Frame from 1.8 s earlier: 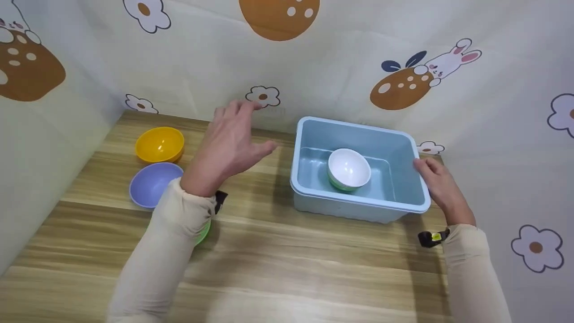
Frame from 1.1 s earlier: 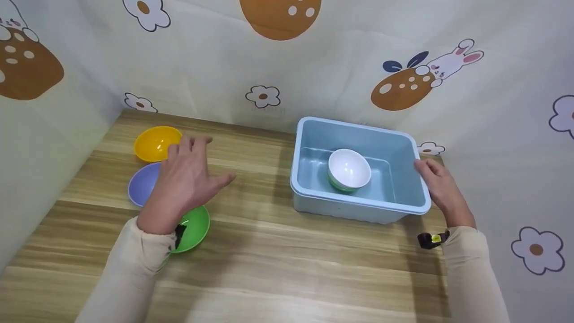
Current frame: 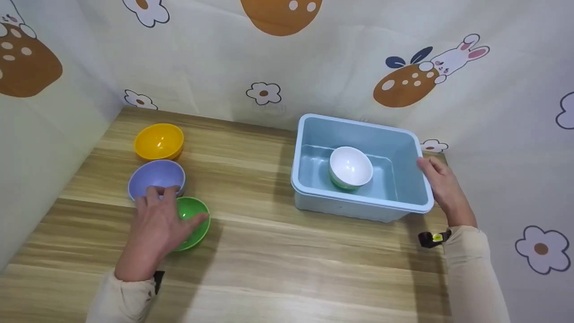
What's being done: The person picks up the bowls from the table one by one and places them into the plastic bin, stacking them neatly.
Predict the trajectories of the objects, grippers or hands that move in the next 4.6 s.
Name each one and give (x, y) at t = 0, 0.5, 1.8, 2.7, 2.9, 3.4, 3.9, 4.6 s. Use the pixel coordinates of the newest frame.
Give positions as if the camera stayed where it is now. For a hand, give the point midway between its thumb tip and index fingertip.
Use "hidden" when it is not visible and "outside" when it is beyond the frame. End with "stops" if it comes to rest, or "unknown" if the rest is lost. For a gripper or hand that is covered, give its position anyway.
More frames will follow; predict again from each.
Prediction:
green bowl: (186, 223) (189, 223) (200, 220) (212, 202) (221, 191) (245, 167) (270, 148) (305, 132)
left hand: (188, 204) (198, 210) (209, 219) (217, 200) (226, 189) (250, 169) (275, 150) (308, 134)

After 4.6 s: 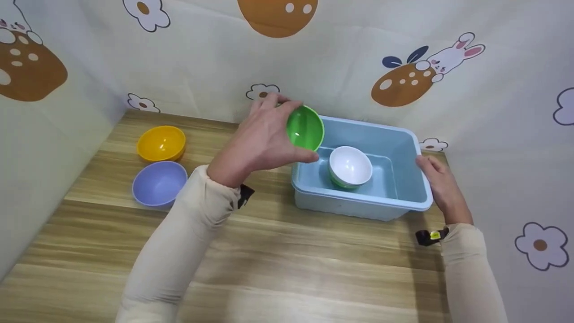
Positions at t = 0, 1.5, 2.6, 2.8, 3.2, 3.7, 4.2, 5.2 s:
green bowl: (300, 130) (352, 121) (356, 126) (358, 127) (363, 131) (369, 139) (369, 145) (356, 161)
left hand: (306, 133) (359, 123) (363, 127) (366, 129) (371, 132) (376, 142) (376, 150) (364, 166)

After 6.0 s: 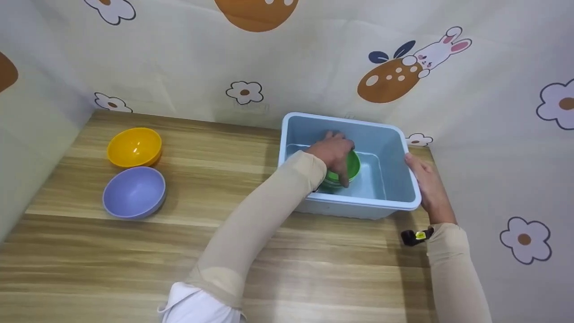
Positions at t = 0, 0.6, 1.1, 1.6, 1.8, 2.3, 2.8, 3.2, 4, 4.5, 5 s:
left hand: (348, 171) (353, 165) (361, 139) (365, 117) (360, 112) (329, 105) (257, 100) (227, 115) (162, 142) (149, 166) (147, 178)

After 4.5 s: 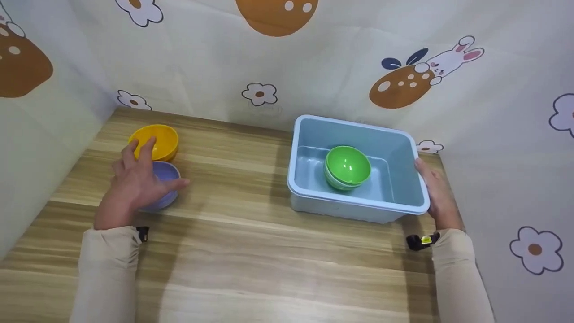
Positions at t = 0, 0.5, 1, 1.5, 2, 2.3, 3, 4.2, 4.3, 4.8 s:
purple bowl: (155, 186) (155, 186) (155, 186) (156, 183) (158, 181) (155, 177) (167, 166) (227, 141) (232, 140) (258, 131)
left hand: (167, 160) (164, 171) (163, 178) (163, 182) (163, 179) (160, 177) (171, 164) (231, 142) (237, 141) (263, 133)

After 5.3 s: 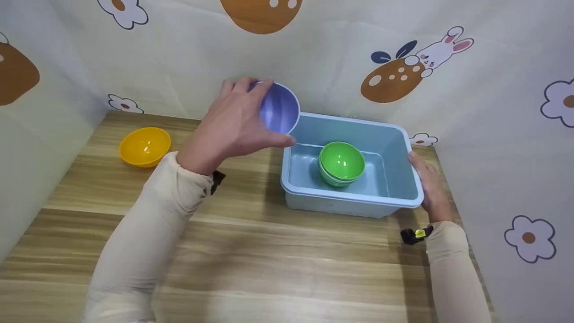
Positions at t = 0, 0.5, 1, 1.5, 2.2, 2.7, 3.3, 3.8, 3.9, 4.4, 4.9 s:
purple bowl: (273, 109) (300, 97) (345, 92) (357, 99) (356, 111) (358, 121) (362, 129) (359, 140) (359, 141) (357, 149) (351, 156)
left hand: (281, 114) (305, 101) (349, 94) (361, 102) (361, 114) (363, 124) (367, 132) (364, 145) (364, 147) (361, 157) (356, 162)

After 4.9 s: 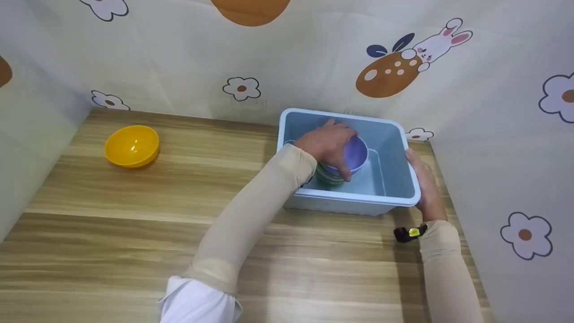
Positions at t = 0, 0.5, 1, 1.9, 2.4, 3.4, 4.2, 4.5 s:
left hand: (351, 160) (347, 164) (348, 164) (352, 141) (355, 123) (301, 96) (250, 92) (224, 88)

